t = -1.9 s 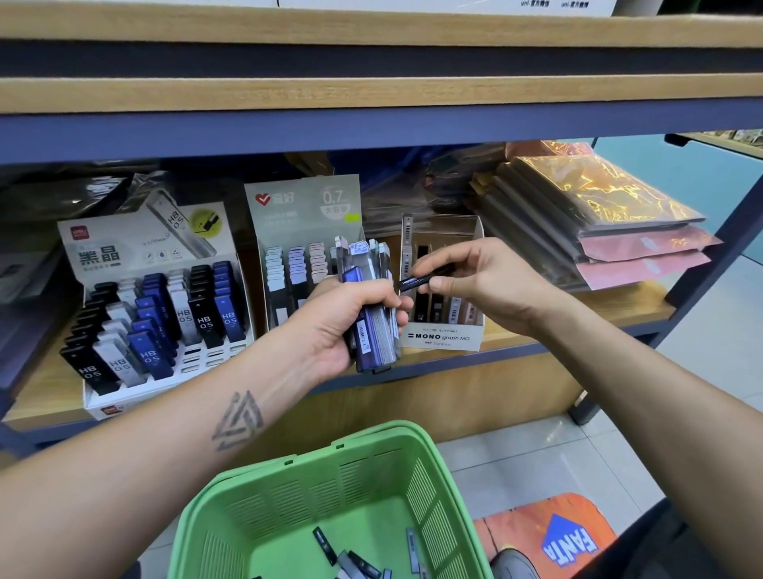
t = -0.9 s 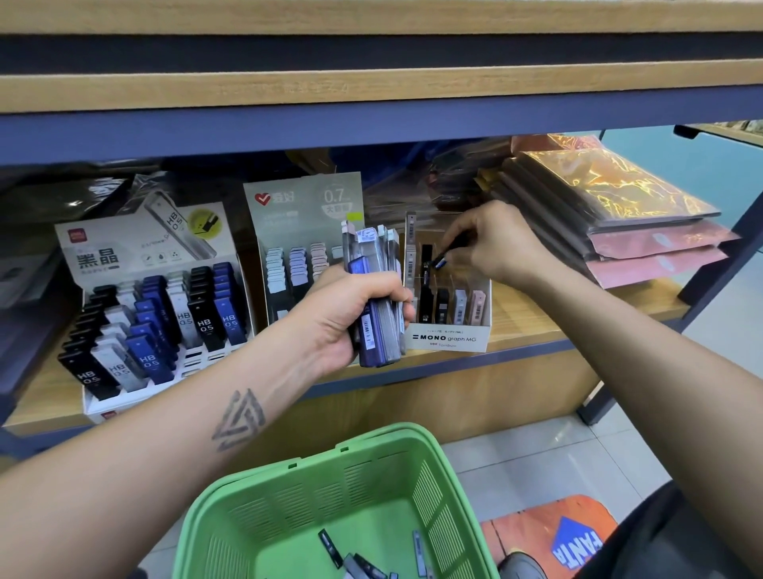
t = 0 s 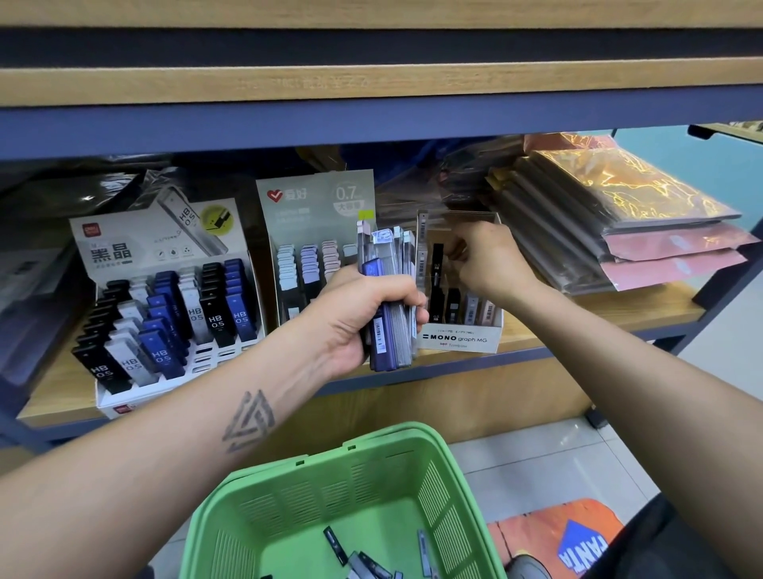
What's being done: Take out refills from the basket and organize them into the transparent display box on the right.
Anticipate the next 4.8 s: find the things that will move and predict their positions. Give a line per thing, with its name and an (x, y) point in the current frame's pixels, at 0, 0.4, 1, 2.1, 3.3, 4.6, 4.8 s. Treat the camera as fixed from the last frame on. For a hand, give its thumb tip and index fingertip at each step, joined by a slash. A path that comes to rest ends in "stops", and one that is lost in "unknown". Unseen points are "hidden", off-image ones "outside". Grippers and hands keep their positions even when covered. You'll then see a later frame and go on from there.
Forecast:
bunch of pencil lead refill cases: (389, 298) (392, 308) (323, 292) (298, 255) (295, 254) (284, 249) (292, 250)
pale blue-capped refill case: hidden (414, 292) (404, 266) (368, 274) (366, 276) stops
blue HB refill case: (379, 316) (377, 326) (305, 308) (287, 269) (285, 271) (273, 266) (276, 266)
left hand: (418, 309)/(417, 293) (433, 312)/(433, 297) (356, 294)/(363, 293) (328, 266)/(324, 261) (323, 272)/(321, 256) (315, 259)/(317, 258) (334, 256)/(338, 245)
right hand: (461, 261)/(450, 254) (413, 270)/(409, 270) (411, 223)/(412, 218) (372, 232)/(369, 226) (357, 253)/(350, 252) (354, 253)/(343, 251) (344, 224)/(341, 223)

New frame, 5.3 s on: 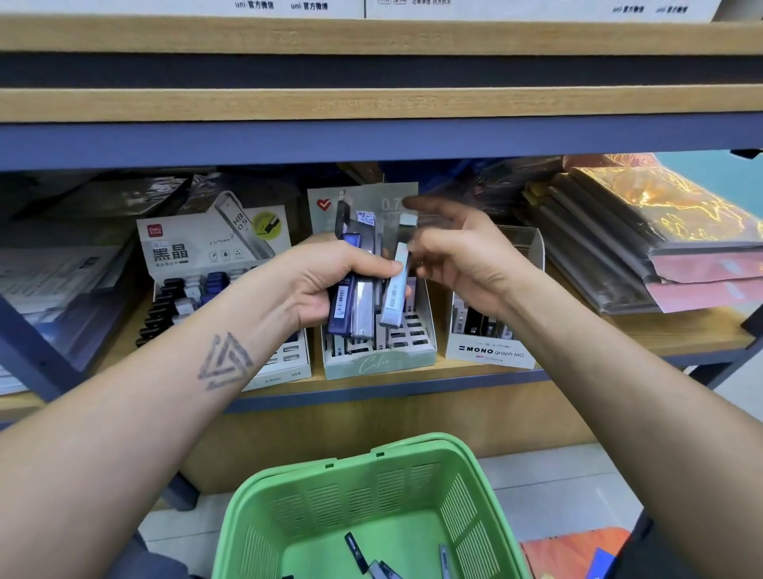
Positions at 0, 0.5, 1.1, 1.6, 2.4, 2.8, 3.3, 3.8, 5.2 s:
bunch of pencil lead refill cases: (359, 272) (330, 266) (335, 266) (338, 270) (353, 281) (349, 279) (331, 277) (195, 289) (163, 283)
pale blue-capped refill case: (397, 275) (425, 280) (398, 285) (398, 297) (396, 307) stops
gray HB refill case: hidden hidden hidden hidden hidden (388, 269) (384, 268) (264, 308) (234, 322)
blue HB refill case: (343, 286) (321, 276) (326, 278) (329, 282) (341, 293) (337, 292) (319, 289) (185, 296) (153, 285)
left hand: (398, 279)/(407, 268) (368, 269)/(373, 266) (372, 269)/(373, 268) (373, 276)/(377, 274) (398, 283)/(395, 278) (393, 279)/(401, 273) (369, 282)/(371, 276) (242, 269)/(231, 268) (197, 248)/(198, 253)
right hand: (411, 249)/(402, 220) (424, 249)/(413, 228) (404, 259)/(408, 247) (404, 267)/(402, 259) (387, 238)/(387, 234) (402, 247)/(395, 232) (397, 242)/(392, 227) (274, 277)/(264, 262) (256, 297)/(232, 288)

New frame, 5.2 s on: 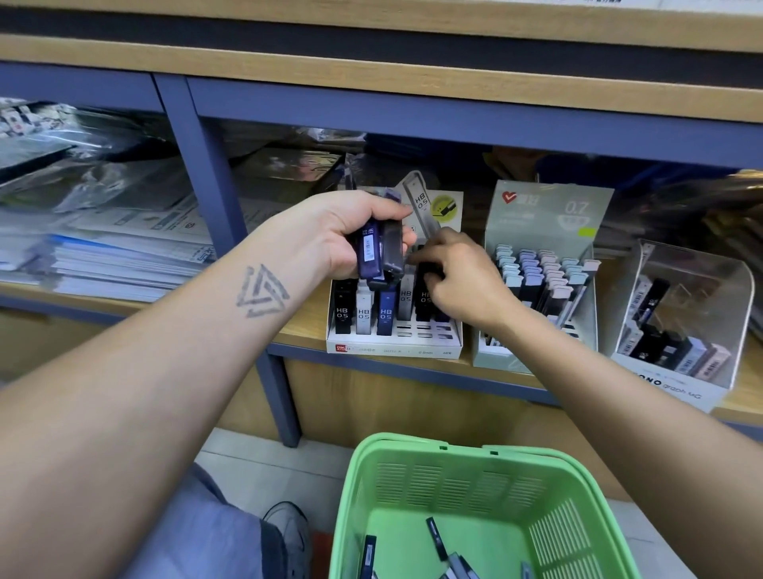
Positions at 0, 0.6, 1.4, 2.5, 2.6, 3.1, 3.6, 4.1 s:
bunch of pencil lead refill cases: (378, 245) (428, 265) (482, 264) (508, 246) (505, 247) (490, 241) (490, 243) (495, 256)
lavender-capped refill case: hidden (446, 269) (546, 273) (606, 309) (574, 304) (549, 308) (539, 318) (536, 320)
blue HB refill case: (370, 245) (419, 273) (473, 275) (500, 253) (496, 254) (482, 251) (482, 253) (487, 260)
left hand: (414, 219)/(412, 223) (479, 249)/(473, 263) (537, 258)/(534, 266) (549, 246)/(551, 247) (545, 247)/(548, 248) (530, 242)/(533, 244) (530, 241)/(533, 243) (540, 251)/(543, 254)
right hand: (433, 274)/(410, 261) (464, 211)/(467, 236) (571, 234)/(562, 225) (615, 269)/(617, 260) (593, 269)/(598, 260) (549, 282)/(555, 274) (541, 287)/(542, 282) (578, 252)/(559, 239)

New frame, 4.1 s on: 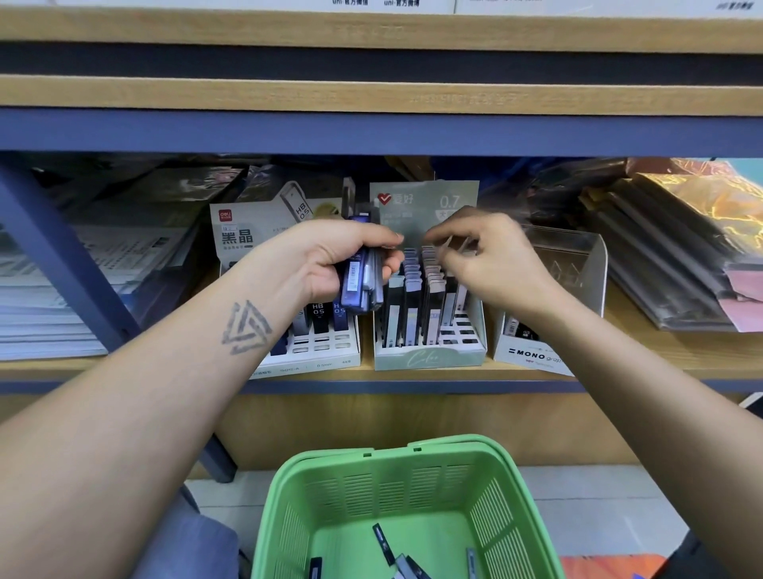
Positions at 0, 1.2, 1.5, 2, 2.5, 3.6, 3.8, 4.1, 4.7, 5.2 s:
bunch of pencil lead refill cases: (361, 260) (364, 257) (381, 260) (375, 262) (386, 271) (396, 300) (393, 305) (356, 285) (243, 271) (263, 267)
pale blue-capped refill case: hidden (491, 289) (462, 286) (460, 305) (451, 309) stops
blue HB refill case: (354, 265) (358, 264) (376, 264) (370, 267) (384, 276) (398, 293) (400, 294) (409, 253) (334, 291) (335, 308)
left hand: (403, 250)/(405, 253) (405, 251)/(409, 255) (420, 251)/(424, 254) (416, 253)/(420, 255) (444, 243)/(425, 248) (442, 199)/(439, 266) (445, 207)/(446, 274) (421, 234)/(412, 263) (287, 254)/(278, 264) (298, 255)/(290, 257)
right hand: (441, 245)/(424, 235) (494, 247)/(487, 234) (469, 256)/(467, 241) (467, 285)/(467, 275) (461, 277)/(456, 275) (415, 276)/(406, 242) (425, 281)/(416, 253) (437, 246)/(435, 229) (346, 269)/(347, 257) (359, 284)/(342, 286)

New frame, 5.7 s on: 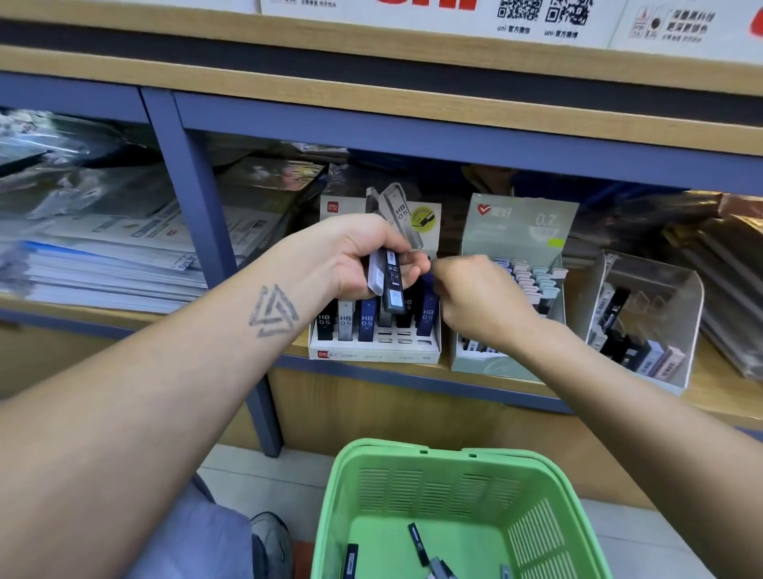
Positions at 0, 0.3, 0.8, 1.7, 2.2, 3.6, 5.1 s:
bunch of pencil lead refill cases: (383, 257) (384, 255) (382, 243) (362, 237) (357, 243) (374, 248) (373, 245)
black HB refill case: (392, 281) (403, 276) (432, 251) (403, 237) (429, 287) (405, 313) (405, 313)
black HB refill case: hidden hidden hidden hidden hidden (389, 263) (404, 276)
left hand: (406, 255)/(417, 258) (418, 245)/(427, 247) (424, 240)/(415, 242) (405, 241)/(411, 236) (385, 232)/(382, 229) (399, 226)/(408, 234) (406, 264)/(411, 266)
right hand: (450, 287)/(433, 286) (409, 283)/(420, 272) (438, 284)/(442, 270) (413, 269)/(421, 253) (448, 259)/(435, 246) (403, 275)/(412, 269) (426, 255)/(421, 243)

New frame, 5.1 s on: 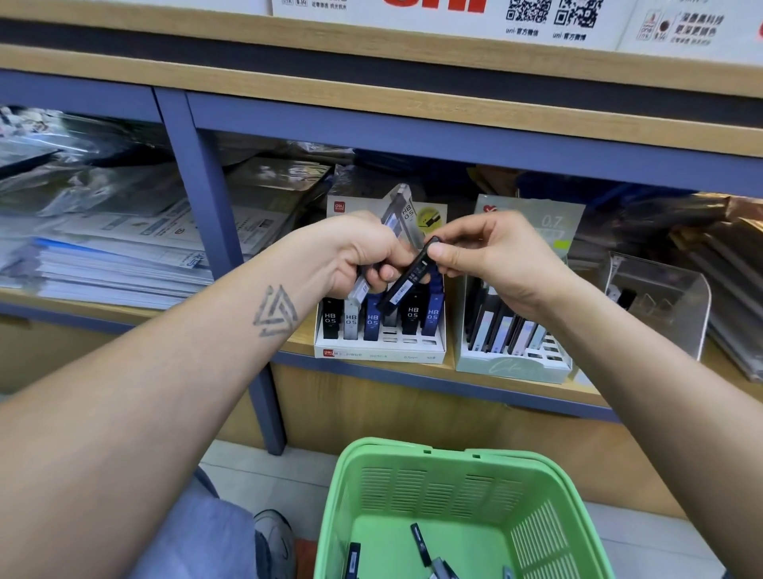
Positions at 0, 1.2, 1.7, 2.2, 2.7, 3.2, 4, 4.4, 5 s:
bunch of pencil lead refill cases: (379, 245) (371, 250) (386, 250) (387, 250) (362, 241) (362, 206) (374, 243) (371, 244) (391, 267)
black HB refill case: (410, 276) (415, 315) stops
gray HB refill case: hidden (370, 275) (385, 276) (414, 275) (396, 287) (395, 258) (394, 302) (391, 309) (390, 316)
left hand: (411, 264)/(417, 266) (399, 254)/(413, 257) (414, 266)/(427, 266) (406, 284)/(418, 289) (375, 270)/(380, 274) (401, 254)/(381, 239) (385, 290)/(372, 268) (380, 289)/(373, 271) (408, 295)/(411, 293)
right hand: (432, 255)/(427, 243) (426, 296)/(418, 296) (435, 231)/(421, 225) (446, 262)/(440, 243) (424, 256)/(417, 245) (398, 279)/(400, 260) (402, 288)/(403, 278) (395, 296)/(391, 295) (414, 243)/(415, 229)

